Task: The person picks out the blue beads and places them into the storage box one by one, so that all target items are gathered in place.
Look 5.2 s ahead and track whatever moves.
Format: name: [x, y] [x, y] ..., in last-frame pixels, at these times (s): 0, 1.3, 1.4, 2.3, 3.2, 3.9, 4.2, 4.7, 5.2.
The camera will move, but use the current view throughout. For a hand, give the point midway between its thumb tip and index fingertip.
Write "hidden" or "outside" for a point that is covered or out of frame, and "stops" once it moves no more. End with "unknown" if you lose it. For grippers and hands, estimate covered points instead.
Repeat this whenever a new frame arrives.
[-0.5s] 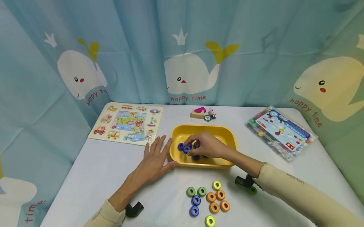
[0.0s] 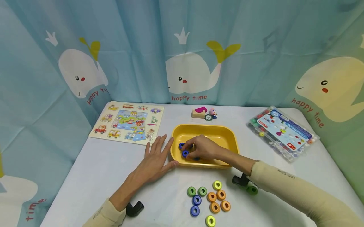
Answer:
blue ring bead: [197, 200] [197, 200] [197, 200] [198, 192] [204, 144] [202, 146] [200, 147] [198, 149] [198, 150]
right hand: [191, 155] [205, 201] [204, 202] [205, 194] [210, 145] [208, 147] [207, 148] [205, 149] [208, 147]

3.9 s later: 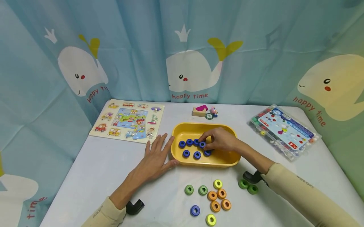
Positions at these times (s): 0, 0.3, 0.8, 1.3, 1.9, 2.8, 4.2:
blue ring bead: [195, 211] [195, 211] [195, 211] [195, 211] [195, 211] [195, 211] [213, 138]
right hand: [209, 146] [207, 147] [206, 148] [209, 146] [205, 207] [201, 212] [220, 138]

